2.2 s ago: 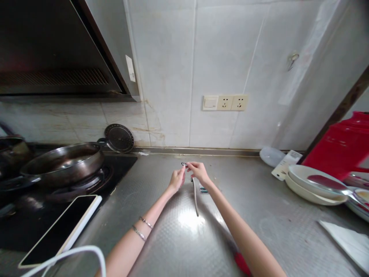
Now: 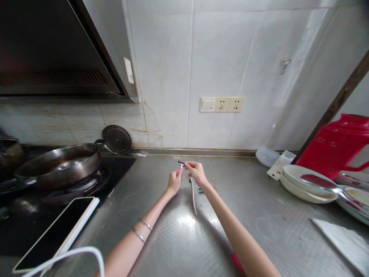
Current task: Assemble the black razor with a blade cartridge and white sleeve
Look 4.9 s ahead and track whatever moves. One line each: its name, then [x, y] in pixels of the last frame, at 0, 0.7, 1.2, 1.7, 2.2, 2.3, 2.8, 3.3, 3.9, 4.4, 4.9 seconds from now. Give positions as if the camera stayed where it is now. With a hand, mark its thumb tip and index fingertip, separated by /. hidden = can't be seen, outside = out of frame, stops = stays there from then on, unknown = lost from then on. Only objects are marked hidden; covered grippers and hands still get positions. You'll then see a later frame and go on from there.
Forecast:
black and silver razor handle: [180, 169] [181, 169] [180, 168] [180, 167] [179, 166] [177, 165] [179, 163] [183, 166] [183, 169] [185, 176] [186, 174]
white toothbrush: [193, 197] [193, 197] [193, 197] [193, 197] [193, 197] [193, 197] [193, 197] [193, 198] [204, 162] [202, 166] [205, 164]
dark blade cartridge: [182, 163] [181, 163] [181, 163] [181, 163] [184, 163] [184, 167] [183, 175] hidden hidden hidden hidden
left hand: [182, 167]/[182, 179] [181, 168]/[181, 179] [181, 168]/[179, 179] [182, 168]/[179, 178] [179, 167]/[178, 178] [178, 166]/[178, 176] [179, 164]/[183, 171] [188, 168]/[186, 171] [189, 168]/[183, 176] [192, 173]/[187, 181] [192, 172]/[185, 181]
right hand: [185, 164]/[181, 164] [184, 164]/[181, 163] [185, 166]/[184, 165] [185, 165]/[184, 164] [187, 164]/[185, 164] [187, 167]/[185, 167] [187, 173]/[186, 171] [193, 195]/[193, 199] [204, 164]/[200, 164] [201, 168]/[197, 167] [202, 167]/[199, 167]

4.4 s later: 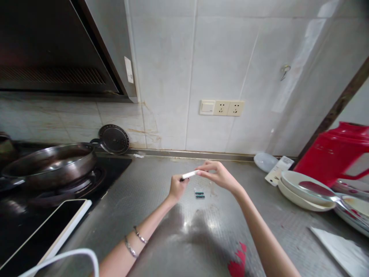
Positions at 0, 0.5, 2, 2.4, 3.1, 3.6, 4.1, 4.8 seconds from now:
black and silver razor handle: [182, 179] [183, 178] [182, 177] [181, 178] [183, 181] [184, 179] [183, 178] [185, 168]
white toothbrush: [199, 171] [203, 169] [204, 171] [203, 173] [202, 173] [206, 170] [204, 174] [208, 161]
left hand: [189, 176]/[184, 185] [189, 175]/[182, 185] [188, 175]/[182, 183] [189, 174]/[182, 183] [191, 177]/[184, 185] [191, 177]/[183, 186] [192, 176]/[184, 185] [188, 169]/[187, 178]
right hand: [199, 172]/[195, 171] [200, 171]/[197, 171] [202, 173]/[198, 173] [203, 174]/[198, 174] [202, 174]/[197, 174] [203, 173]/[198, 173] [204, 176]/[198, 175] [208, 163]/[202, 156]

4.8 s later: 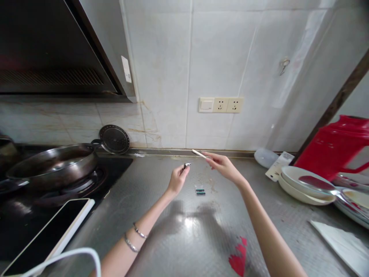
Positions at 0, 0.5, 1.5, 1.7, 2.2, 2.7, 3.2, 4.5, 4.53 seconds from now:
black and silver razor handle: [185, 166] [186, 164] [187, 164] [189, 167] [187, 167] [187, 167] [187, 171] [191, 182] [191, 182]
white toothbrush: [208, 158] [204, 173] [204, 178] [199, 186] [199, 187] [193, 193] [211, 163] [206, 168] [206, 168]
left hand: [189, 167]/[187, 176] [188, 167]/[189, 168] [190, 168]/[191, 170] [192, 170]/[194, 173] [193, 171]/[193, 170] [191, 170]/[192, 170] [186, 167]/[192, 174] [196, 173]/[186, 187] [196, 173]/[187, 187]
right hand: [207, 160]/[202, 154] [199, 170]/[195, 161] [199, 173]/[198, 165] [198, 174]/[198, 165] [196, 179]/[196, 170] [192, 184]/[192, 173] [210, 157]/[209, 171] [202, 161]/[211, 172] [202, 161]/[210, 172]

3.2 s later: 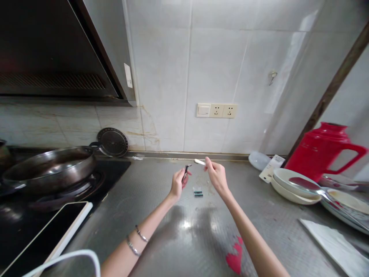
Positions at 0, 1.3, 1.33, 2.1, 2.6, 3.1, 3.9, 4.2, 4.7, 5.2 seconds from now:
black and silver razor handle: [186, 173] [189, 183] [189, 183] [186, 180] [185, 178] [182, 174] [186, 183] [187, 183] [185, 178] [182, 174]
white toothbrush: [208, 165] [204, 169] [203, 169] [204, 168] [202, 169] [205, 170] [204, 171] [203, 170] [207, 168] [194, 186]
left hand: [185, 169]/[190, 176] [194, 174]/[185, 188] [195, 174]/[185, 188] [188, 172]/[186, 186] [184, 170]/[184, 184] [182, 170]/[182, 184] [187, 176]/[185, 183] [188, 178]/[185, 184] [187, 175]/[185, 182] [181, 170]/[183, 181]
right hand: [208, 159]/[207, 173] [200, 163]/[208, 174] [200, 163]/[208, 174] [201, 162]/[208, 173] [199, 163]/[203, 175] [200, 164]/[205, 175] [197, 165]/[202, 174] [199, 164]/[203, 174] [202, 162]/[207, 173] [193, 177]/[189, 181]

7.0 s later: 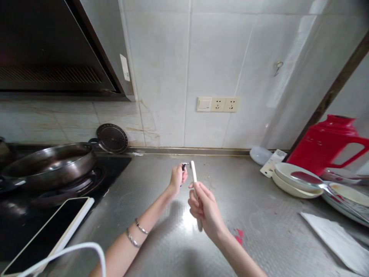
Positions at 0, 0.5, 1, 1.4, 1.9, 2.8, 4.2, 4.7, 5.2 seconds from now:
white toothbrush: [196, 192] [200, 179] [208, 180] [204, 176] [204, 172] [205, 178] [191, 204] stops
right hand: [195, 184]/[189, 190] [198, 178]/[203, 190] [206, 181]/[215, 191] [204, 177]/[211, 186] [202, 174]/[213, 182] [204, 178]/[201, 179] [202, 184]/[200, 186] stops

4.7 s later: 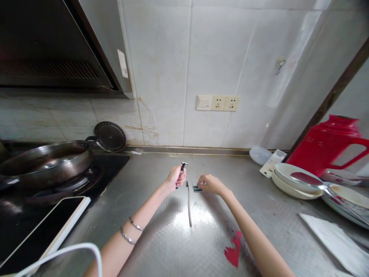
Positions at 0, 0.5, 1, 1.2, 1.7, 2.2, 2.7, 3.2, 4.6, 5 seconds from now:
black and silver razor handle: [181, 172] [182, 172] [182, 170] [182, 170] [187, 165] [187, 166] [187, 166] [185, 166] [179, 167] [179, 169]
dark blade cartridge with green strip: [197, 187] [197, 187] [194, 170] [194, 158] [188, 156] [187, 157] [186, 157] [184, 157] [175, 155] [172, 156]
left hand: [185, 163]/[181, 176] [186, 163]/[181, 176] [181, 159]/[184, 173] [181, 161]/[186, 171] [187, 168]/[189, 171] [190, 170]/[190, 170] [189, 170]/[188, 171] [189, 170]/[187, 171] [185, 163]/[181, 163] [185, 164]/[178, 163]
right hand: [201, 187]/[198, 187] [200, 185]/[198, 187] [197, 170]/[195, 173] [198, 158]/[194, 158] [194, 158]/[190, 154] [194, 158]/[190, 155] [192, 158]/[189, 156] [191, 158]/[187, 156] [189, 165]/[187, 165] [179, 174]/[183, 179]

